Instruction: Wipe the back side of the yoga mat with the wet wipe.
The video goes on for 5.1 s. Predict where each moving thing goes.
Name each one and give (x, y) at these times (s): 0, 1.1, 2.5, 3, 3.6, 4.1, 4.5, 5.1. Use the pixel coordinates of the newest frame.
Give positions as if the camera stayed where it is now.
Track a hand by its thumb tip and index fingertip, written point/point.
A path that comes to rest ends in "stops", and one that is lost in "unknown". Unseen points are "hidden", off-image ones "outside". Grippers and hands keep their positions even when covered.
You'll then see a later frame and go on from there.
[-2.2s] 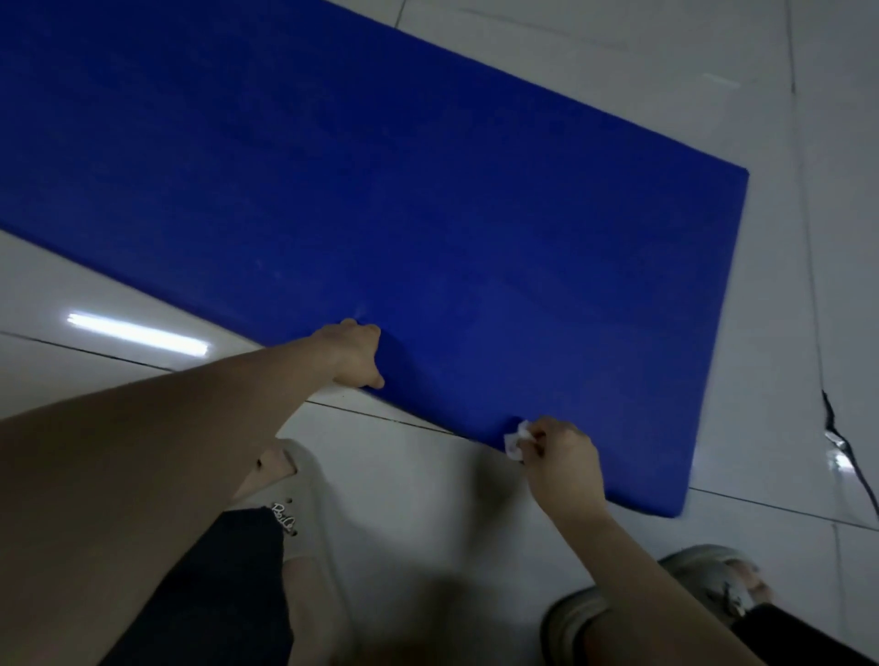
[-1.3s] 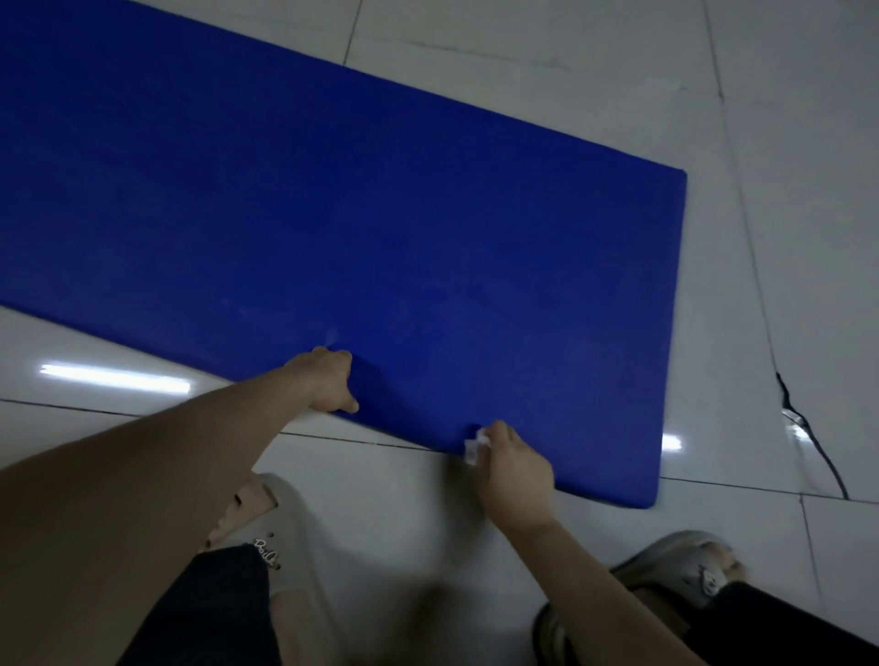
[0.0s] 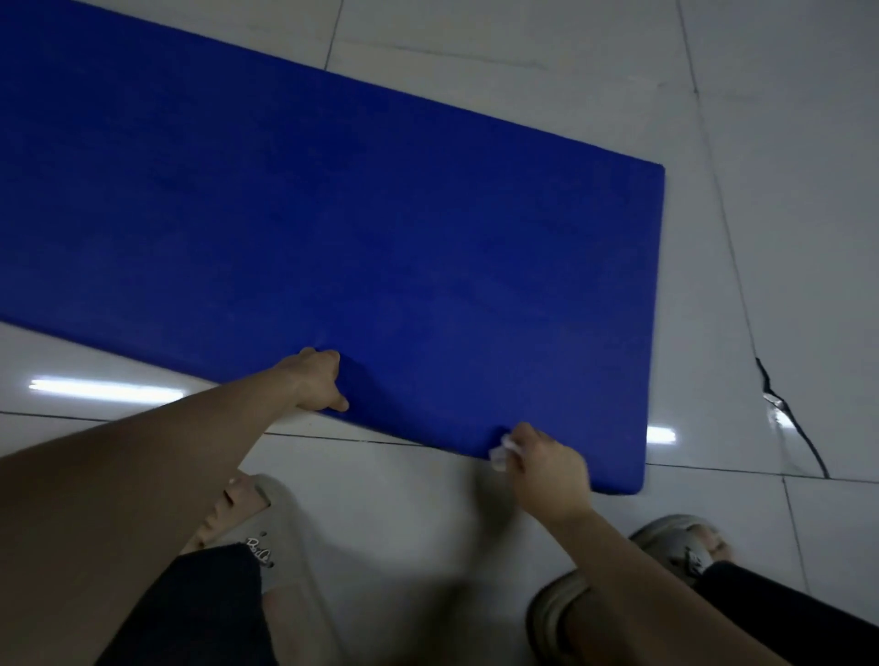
blue yoga mat: (268, 222) (268, 222) (268, 222) (268, 222) (268, 222) (268, 222) (314, 235) (183, 203)
white wet wipe: (504, 452) (510, 447) (620, 468) (600, 465) (508, 449) (558, 443) (545, 452) (643, 455)
left hand: (348, 405)/(331, 382) (442, 432)/(419, 402) (444, 432)/(421, 401) (444, 431)/(421, 395) (445, 432)/(422, 401) (445, 434)/(431, 403) (415, 433)/(407, 408) (396, 361)/(392, 356)
right hand: (506, 444)/(518, 443) (512, 438)/(521, 445) (623, 458)/(627, 477) (602, 453)/(615, 472) (514, 445)/(525, 453) (557, 445)/(561, 448) (562, 403)/(572, 414) (748, 355)/(707, 358)

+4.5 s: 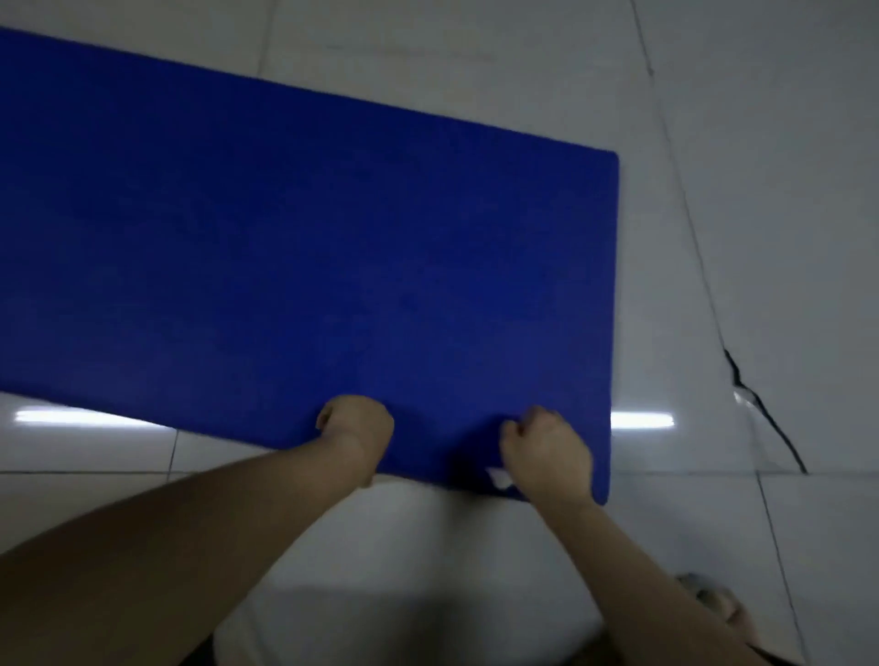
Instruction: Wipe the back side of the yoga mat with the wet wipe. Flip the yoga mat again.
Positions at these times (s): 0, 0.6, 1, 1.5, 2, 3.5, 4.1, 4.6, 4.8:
blue yoga mat: (240, 261) outside hidden hidden hidden hidden outside outside outside
white wet wipe: (500, 478) (566, 502) (747, 568) hidden hidden (764, 269) (697, 200) (702, 343) (664, 382)
left hand: (365, 463)/(358, 436) (277, 416)/(277, 408) unknown
right hand: (516, 423)/(527, 434) (678, 382)/(638, 383) unknown

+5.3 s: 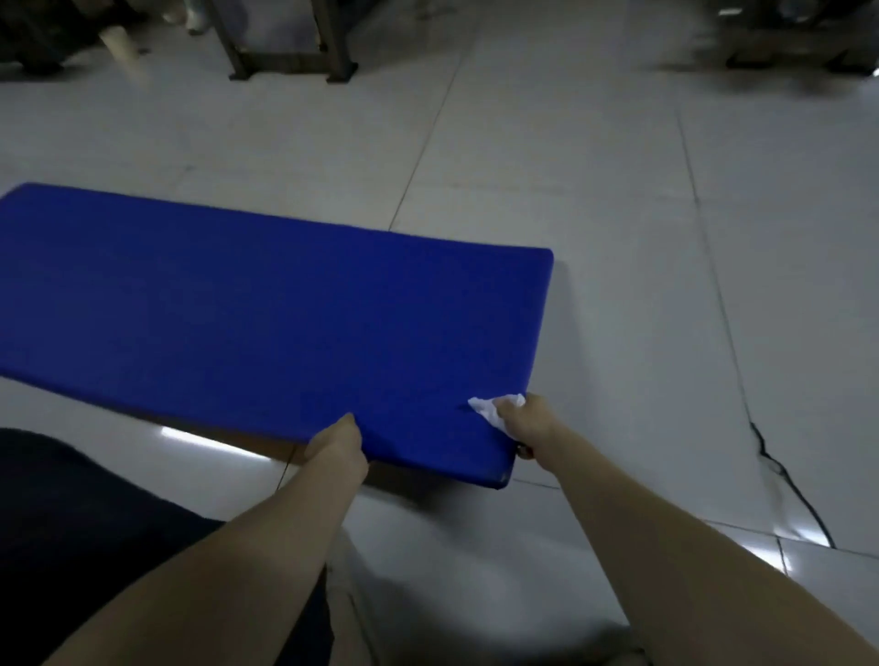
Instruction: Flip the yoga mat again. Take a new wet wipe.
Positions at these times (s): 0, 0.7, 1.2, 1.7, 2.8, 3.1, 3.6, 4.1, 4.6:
blue yoga mat: (254, 323) (262, 219) stops
white wet wipe: (494, 409) (579, 363) outside hidden hidden hidden hidden hidden hidden
purple pack of wet wipes: hidden hidden outside outside outside outside hidden outside (720, 157)
left hand: (361, 414)/(353, 425) (548, 340)/(542, 347) outside unknown
right hand: (476, 399)/(488, 414) (577, 330)/(568, 370) unknown

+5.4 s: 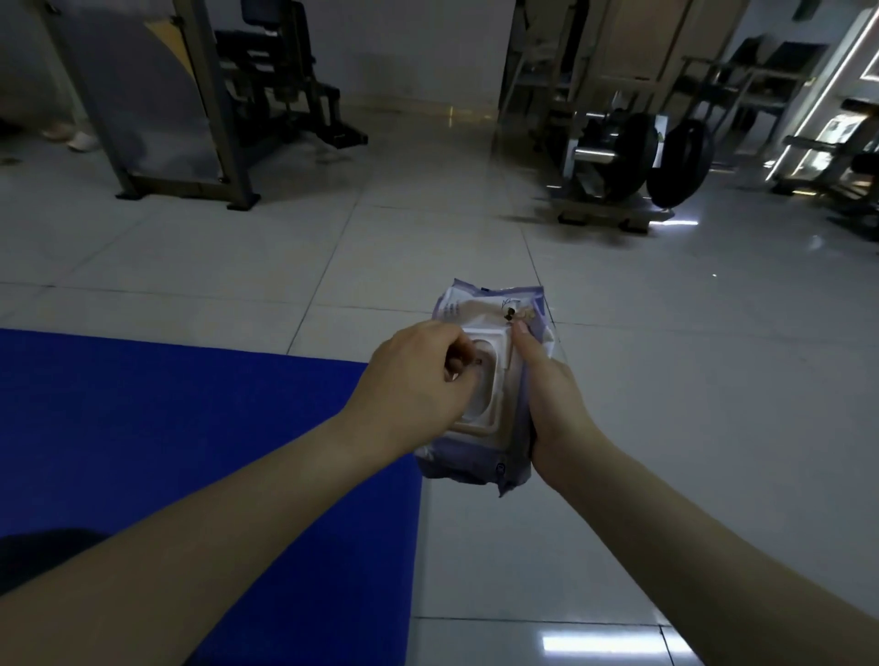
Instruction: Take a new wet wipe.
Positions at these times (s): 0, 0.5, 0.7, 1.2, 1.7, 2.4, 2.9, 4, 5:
purple pack of wet wipes: (483, 384) (483, 381) (489, 377) (506, 389) (529, 374) (509, 382) (512, 376) (512, 422) (505, 386)
white wet wipe: hidden hidden hidden hidden hidden hidden hidden (468, 329) (414, 435)
left hand: (477, 363)/(475, 357) (471, 357)/(468, 358) (483, 354)/(481, 357) (505, 363)/(516, 360) (513, 390)/(522, 395) (507, 366)/(497, 368) (506, 358)/(492, 365) (433, 253)/(446, 258) (483, 351)/(469, 372)
right hand: (510, 330)/(487, 342) (509, 329)/(486, 343) (514, 322)/(489, 342) (533, 336)/(510, 355) (563, 316)/(536, 338) (537, 325)/(515, 337) (542, 321)/(520, 335) (534, 355)/(521, 389) (502, 367)/(507, 349)

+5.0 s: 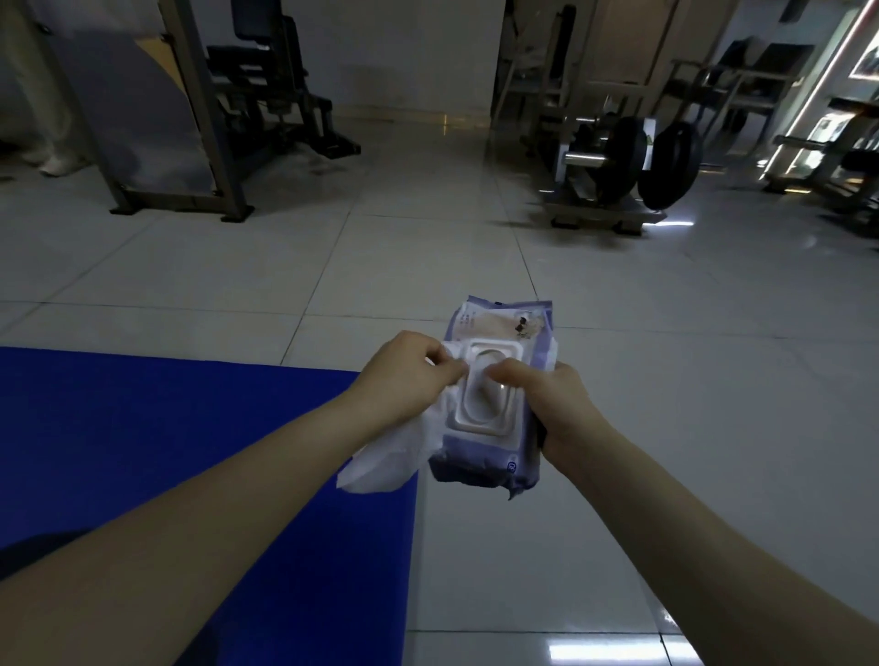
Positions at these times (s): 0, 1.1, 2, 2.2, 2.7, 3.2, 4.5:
purple pack of wet wipes: (492, 394) (513, 381) (578, 336) (731, 323) outside outside hidden
white wet wipe: (398, 446) (379, 424) (442, 422) (531, 433) (873, 577) outside (668, 358)
left hand: (467, 360)/(453, 381) (466, 340)/(463, 353) (536, 386)/(534, 362) (697, 370)/(644, 372) outside outside (668, 327)/(635, 324)
right hand: (485, 375)/(493, 357) (513, 349)/(511, 343) (615, 275)/(593, 292) (780, 270)/(739, 289) outside outside (693, 325)/(665, 314)

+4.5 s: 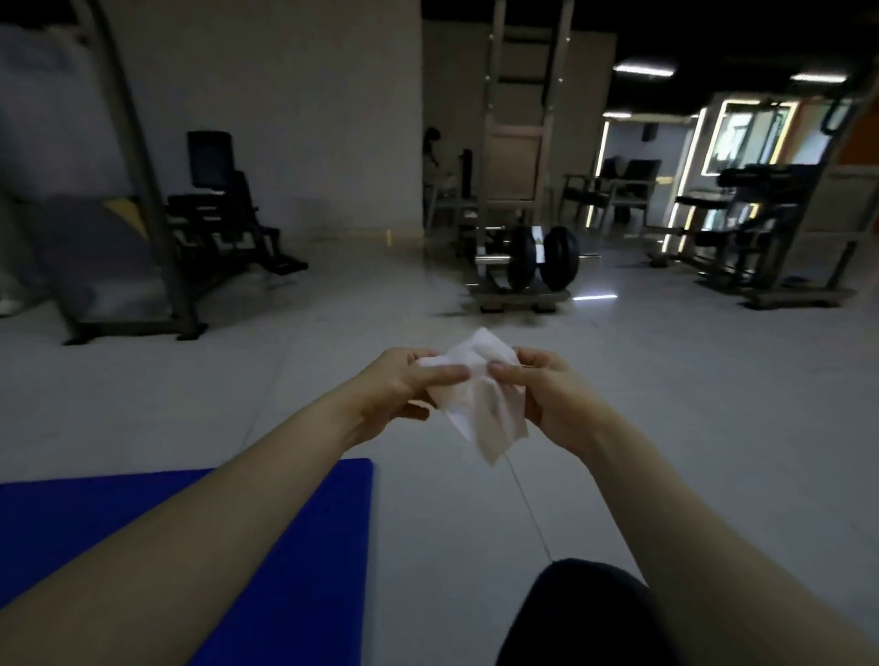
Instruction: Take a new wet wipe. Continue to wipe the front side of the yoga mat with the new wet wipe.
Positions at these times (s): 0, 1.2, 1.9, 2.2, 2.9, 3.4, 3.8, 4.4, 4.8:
blue yoga mat: (89, 536) (89, 536) (89, 536) (89, 536) (97, 586) (104, 604) (124, 611) (157, 603) (157, 603)
white wet wipe: (481, 391) (285, 582) (262, 645) outside outside outside outside outside outside
left hand: (465, 372)/(461, 374) (214, 590)/(235, 579) (233, 652)/(243, 648) outside outside outside outside outside outside
right hand: (492, 370)/(483, 366) (298, 539)/(307, 556) (284, 602)/(279, 627) outside outside outside outside outside outside

